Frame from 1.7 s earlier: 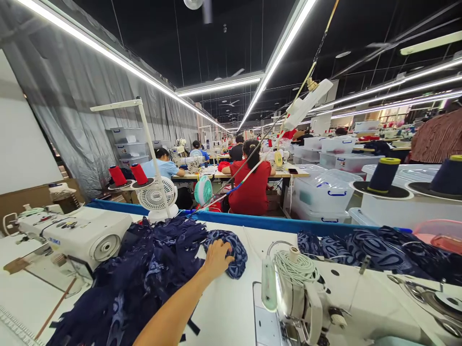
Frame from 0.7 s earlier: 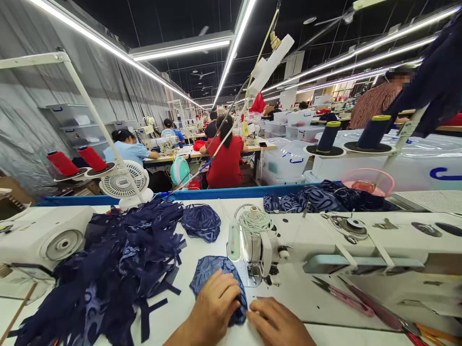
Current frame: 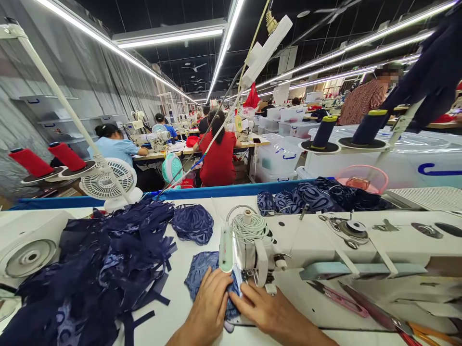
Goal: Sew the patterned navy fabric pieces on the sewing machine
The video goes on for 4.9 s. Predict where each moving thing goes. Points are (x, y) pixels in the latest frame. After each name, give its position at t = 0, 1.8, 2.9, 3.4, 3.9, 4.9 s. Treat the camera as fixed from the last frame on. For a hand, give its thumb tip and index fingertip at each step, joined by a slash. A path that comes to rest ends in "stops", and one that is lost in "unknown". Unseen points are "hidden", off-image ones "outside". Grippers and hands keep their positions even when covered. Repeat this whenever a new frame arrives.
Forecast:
patterned navy fabric piece: (209, 279) (214, 264) stops
left hand: (224, 294)/(234, 282) (220, 295)/(241, 296) (244, 295)/(248, 303) (244, 291)/(244, 299) (238, 284)/(239, 292) (244, 287)/(242, 304)

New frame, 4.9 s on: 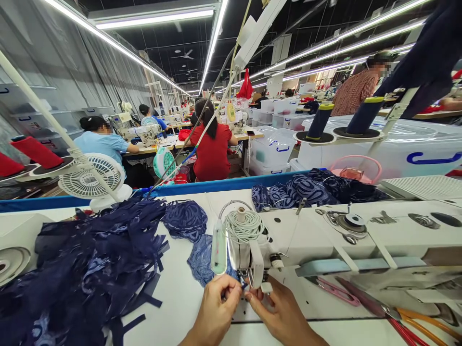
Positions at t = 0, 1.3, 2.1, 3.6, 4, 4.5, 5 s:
patterned navy fabric piece: (206, 261) (206, 260) (206, 259) (203, 251) stops
left hand: (239, 285)/(237, 301) (228, 284)/(230, 294) (224, 292)/(238, 293) (226, 285)/(238, 273) (222, 290)/(238, 277) (223, 285)/(238, 271) (220, 287)/(236, 274)
right hand: (253, 288)/(250, 286) (259, 286)/(253, 296) (262, 292)/(241, 284) (272, 292)/(261, 295) (270, 293)/(260, 298) (266, 291)/(256, 295) (273, 282)/(261, 283)

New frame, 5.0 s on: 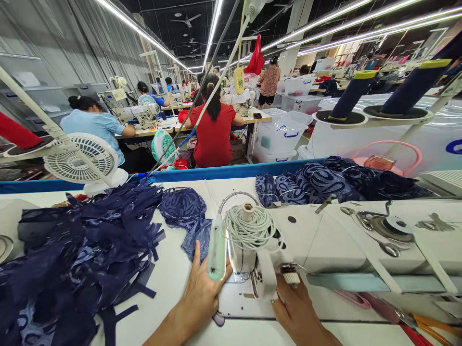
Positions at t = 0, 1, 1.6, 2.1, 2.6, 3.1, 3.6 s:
patterned navy fabric piece: (199, 241) (199, 243) (199, 242) (198, 241) (198, 240) (198, 242) (201, 259)
left hand: (216, 281)/(235, 269) (213, 291)/(237, 277) (215, 287)/(237, 266) (215, 289)/(239, 269) (217, 288)/(240, 265) (220, 276)/(234, 264) (204, 280)/(213, 281)
right hand: (276, 283)/(262, 282) (275, 289)/(261, 288) (276, 284)/(260, 280) (274, 286)/(266, 292) (276, 284)/(266, 291) (277, 282)/(268, 289) (265, 288)/(252, 290)

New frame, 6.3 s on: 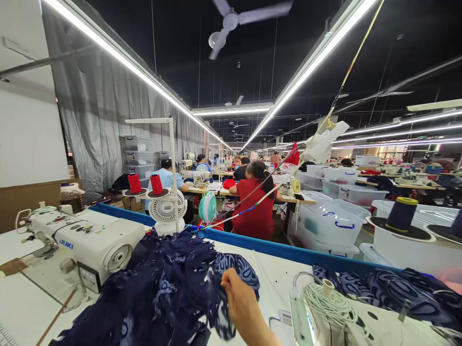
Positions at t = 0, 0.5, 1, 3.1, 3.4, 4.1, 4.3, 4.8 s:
patterned navy fabric piece: (220, 306) outside outside outside outside outside outside outside

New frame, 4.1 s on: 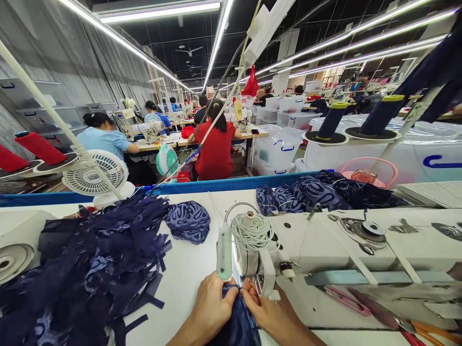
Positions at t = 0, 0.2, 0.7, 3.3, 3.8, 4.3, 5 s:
patterned navy fabric piece: (237, 320) (240, 315) (241, 313) outside outside outside (239, 325)
left hand: (232, 288)/(234, 289) (234, 282)/(236, 285) (234, 281)/(237, 287) (248, 331)/(245, 333) (247, 335)/(245, 337) (241, 319)/(239, 327) (233, 295)/(233, 301)
right hand: (249, 290)/(247, 297) (254, 299)/(246, 289) (256, 305)/(247, 296) unknown

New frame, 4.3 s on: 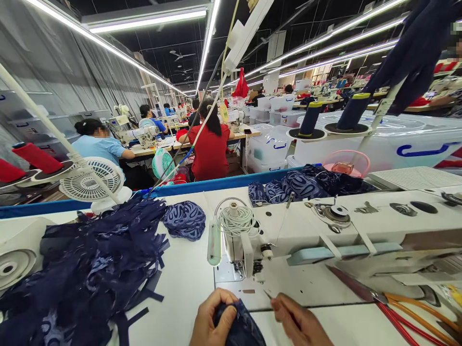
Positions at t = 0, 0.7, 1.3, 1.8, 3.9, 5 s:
patterned navy fabric piece: (243, 326) (234, 309) (236, 301) (235, 301) (228, 309) (231, 299)
left hand: (233, 301)/(232, 309) (227, 283)/(227, 288) (226, 274)/(229, 262) (227, 272)/(228, 257) (226, 262)/(229, 261) (225, 264)/(229, 258)

